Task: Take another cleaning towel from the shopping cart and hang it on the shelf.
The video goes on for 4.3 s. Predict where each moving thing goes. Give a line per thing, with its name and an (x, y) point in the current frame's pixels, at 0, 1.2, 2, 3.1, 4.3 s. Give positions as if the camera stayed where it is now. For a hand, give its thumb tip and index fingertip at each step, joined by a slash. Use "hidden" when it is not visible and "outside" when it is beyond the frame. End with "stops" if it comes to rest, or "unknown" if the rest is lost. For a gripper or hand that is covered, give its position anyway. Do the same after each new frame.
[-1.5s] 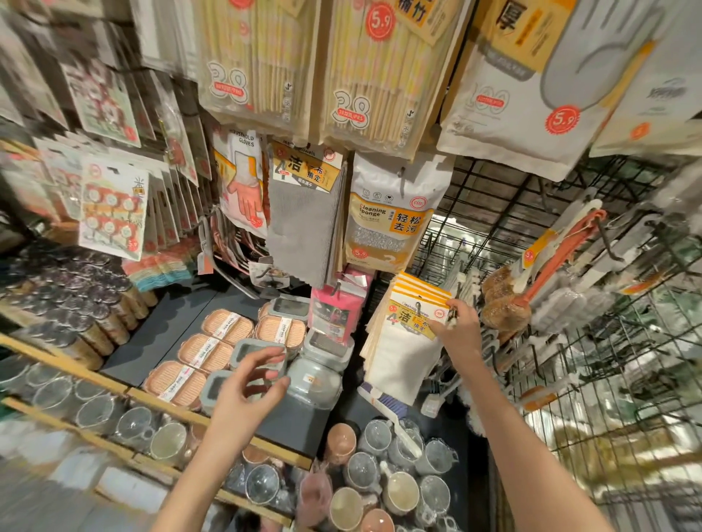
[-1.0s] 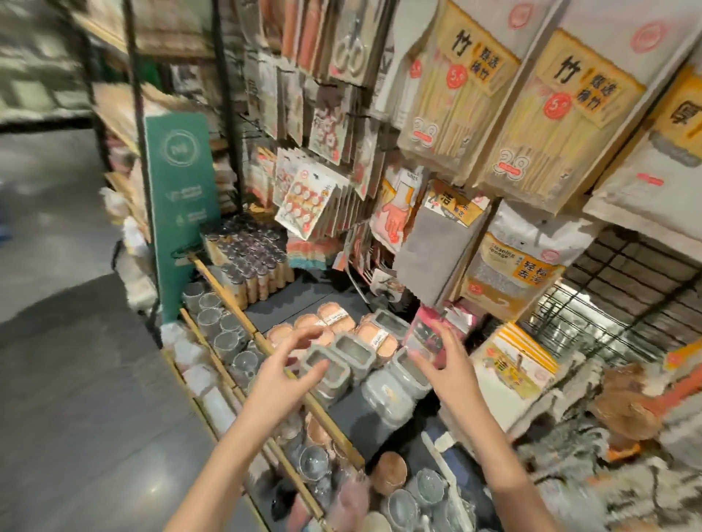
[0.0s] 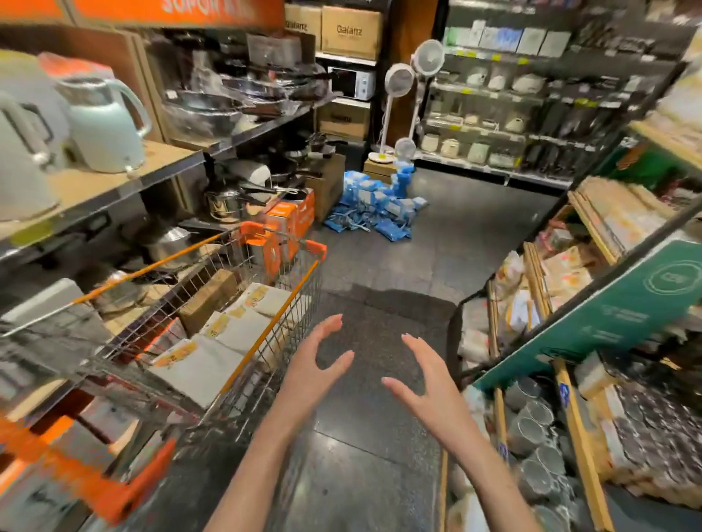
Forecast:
white cleaning towel pack with yellow label: (267, 299) (267, 299) (274, 300) (249, 288) (250, 316)
left hand: (353, 353)/(345, 315) (246, 238)/(230, 228) (248, 305)/(231, 303) (242, 296)/(218, 301) (245, 312)/(214, 333)
right hand: (381, 376)/(400, 329) (261, 250)/(261, 241) (262, 300)/(260, 296) (240, 284)/(233, 281) (241, 316)/(240, 309)

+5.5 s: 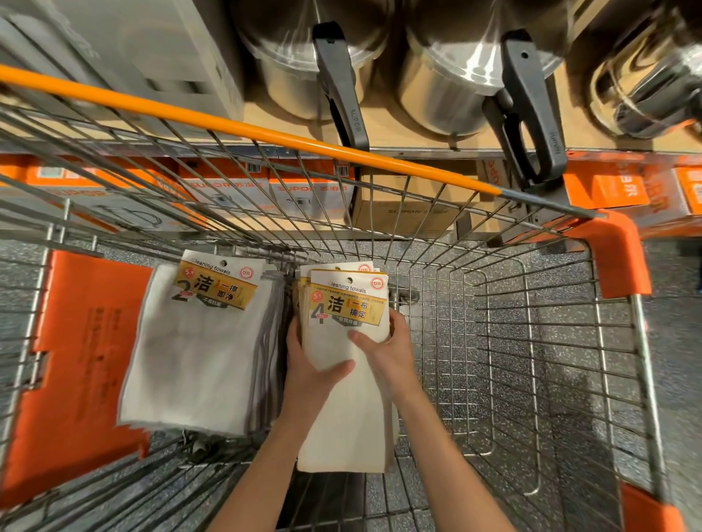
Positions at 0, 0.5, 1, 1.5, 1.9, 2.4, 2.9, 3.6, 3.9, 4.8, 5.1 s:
white cleaning towel pack with yellow label: hidden hidden hidden hidden hidden (337, 291) (332, 317) (357, 333) (418, 359) outside hidden
white cleaning towel pack with yellow label: (346, 371) (342, 371) (344, 381) (346, 391) (352, 393) (275, 388) (263, 383) (259, 396) (226, 432) hidden hidden
left hand: (358, 363)/(311, 317) (350, 361)/(325, 327) (349, 367)/(332, 337) (359, 372)/(332, 334) (357, 376)/(310, 300) (268, 367)/(222, 317) (250, 368)/(217, 321) (241, 386)/(204, 323) (206, 410)/(126, 331) unknown
right hand: (348, 334)/(376, 308) (347, 333)/(377, 306) (346, 341)/(382, 304) (358, 341)/(394, 301) (375, 345)/(399, 309) (347, 348)/(371, 335) (305, 300)/(324, 287) (374, 301)/(391, 283) (473, 290)/(488, 241) unknown

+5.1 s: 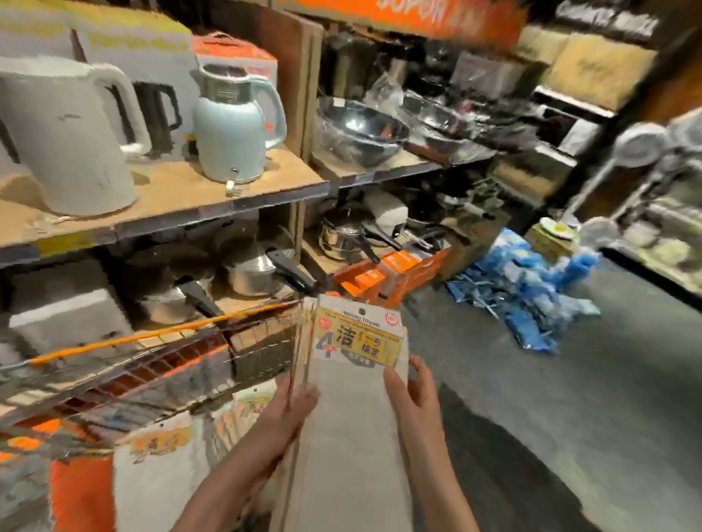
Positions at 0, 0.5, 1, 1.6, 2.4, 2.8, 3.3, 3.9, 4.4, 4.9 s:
white cleaning towel pack with yellow label: (353, 422) outside hidden hidden hidden hidden hidden hidden hidden hidden
left hand: (318, 379)/(311, 360) outside unknown
right hand: (383, 370)/(393, 352) outside unknown

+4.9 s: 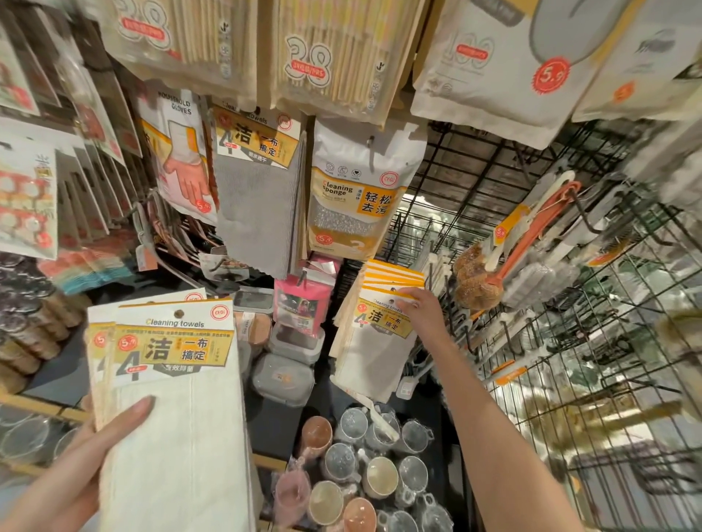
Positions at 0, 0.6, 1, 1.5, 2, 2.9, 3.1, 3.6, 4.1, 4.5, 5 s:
white cleaning towel pack with yellow label: (375, 344) (370, 338) (366, 321) (359, 334) (359, 334) hidden hidden hidden hidden hidden hidden
white cleaning towel pack with yellow label: (179, 422) (190, 414) (213, 410) (233, 423) (215, 482) (330, 412) (343, 399) (367, 365) (377, 337) (372, 333) (365, 337)
white cleaning towel pack with yellow label: hidden hidden hidden hidden (192, 373) (238, 418) (231, 417) (220, 416) (219, 408) (216, 405) (240, 417)
left hand: (148, 416)/(159, 389) (156, 405)/(176, 388) (184, 399)/(198, 382) (221, 398)/(220, 376) (235, 411)/(235, 383) (217, 388)/(218, 366) (211, 386)/(212, 369) (197, 388)/(204, 375) (196, 384)/(204, 376) (187, 383)/(197, 373) (210, 394)/(213, 372)
right hand: (397, 298)/(394, 293) (395, 292)/(399, 297) (386, 302)/(396, 286) (330, 308)/(334, 290) (283, 349)/(291, 305) (393, 323)/(396, 303) (395, 321)/(399, 304) (402, 316)/(406, 297) (397, 290)/(410, 288) (396, 284)/(411, 281) (389, 294)/(402, 286)

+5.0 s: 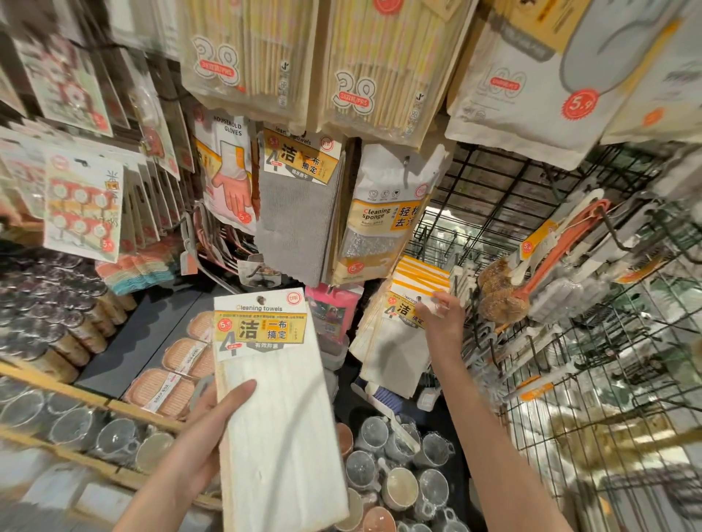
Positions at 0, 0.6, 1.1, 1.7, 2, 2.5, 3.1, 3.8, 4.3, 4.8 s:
white cleaning towel pack with yellow label: (280, 411) (284, 451) (274, 467) (314, 445) (366, 410) (396, 369) (403, 347) (397, 339) (409, 340) (409, 340)
white cleaning towel pack with yellow label: hidden hidden (257, 357) (273, 370) (275, 402) (244, 398) (241, 404) (262, 404) (299, 417) (313, 430)
left hand: (255, 389)/(255, 369) (283, 414)/(277, 384) (274, 403)/(276, 377) (263, 380)/(268, 365) (249, 369)/(254, 356) (214, 365)/(224, 353) (215, 367)/(221, 349) (233, 371)/(241, 354) (275, 383)/(282, 360) (296, 398)/(304, 379)
right hand: (416, 303)/(429, 297) (317, 343)/(321, 302) (326, 348)/(330, 320) (387, 340)/(385, 328) (424, 333)/(423, 318) (435, 322)/(432, 310) (431, 311)/(434, 302) (429, 310)/(442, 300) (338, 318)/(346, 294) (354, 346)/(357, 329)

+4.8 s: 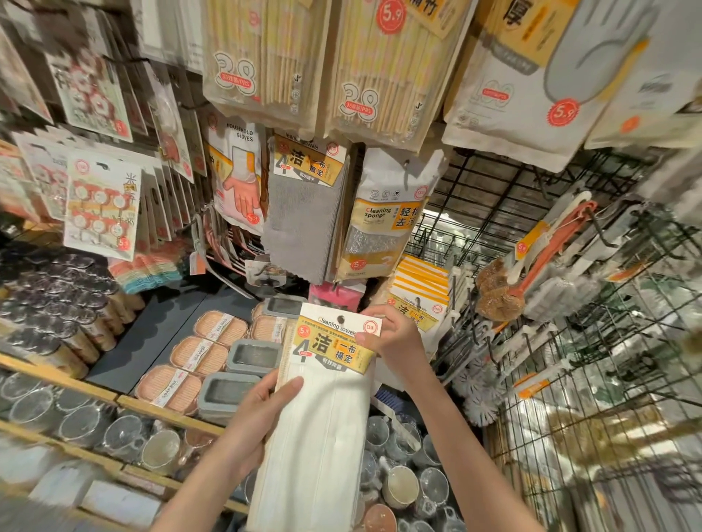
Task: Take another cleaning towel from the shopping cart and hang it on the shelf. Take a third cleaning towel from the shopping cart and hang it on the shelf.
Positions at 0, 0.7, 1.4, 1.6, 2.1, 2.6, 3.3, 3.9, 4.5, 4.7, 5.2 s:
white cleaning towel pack with yellow label: (318, 417) (394, 377) (403, 346) (400, 340) (397, 337) (397, 337) hidden hidden hidden hidden hidden
left hand: (303, 384)/(310, 368) (293, 372)/(299, 362) (280, 364)/(285, 353) (277, 362)/(281, 350) (247, 354)/(250, 330) (131, 446)/(107, 404) unknown
right hand: (357, 337)/(360, 320) (428, 327)/(432, 312) (426, 308)/(437, 301) (427, 305)/(439, 298) (402, 303)/(414, 289) (214, 400)/(220, 332) unknown

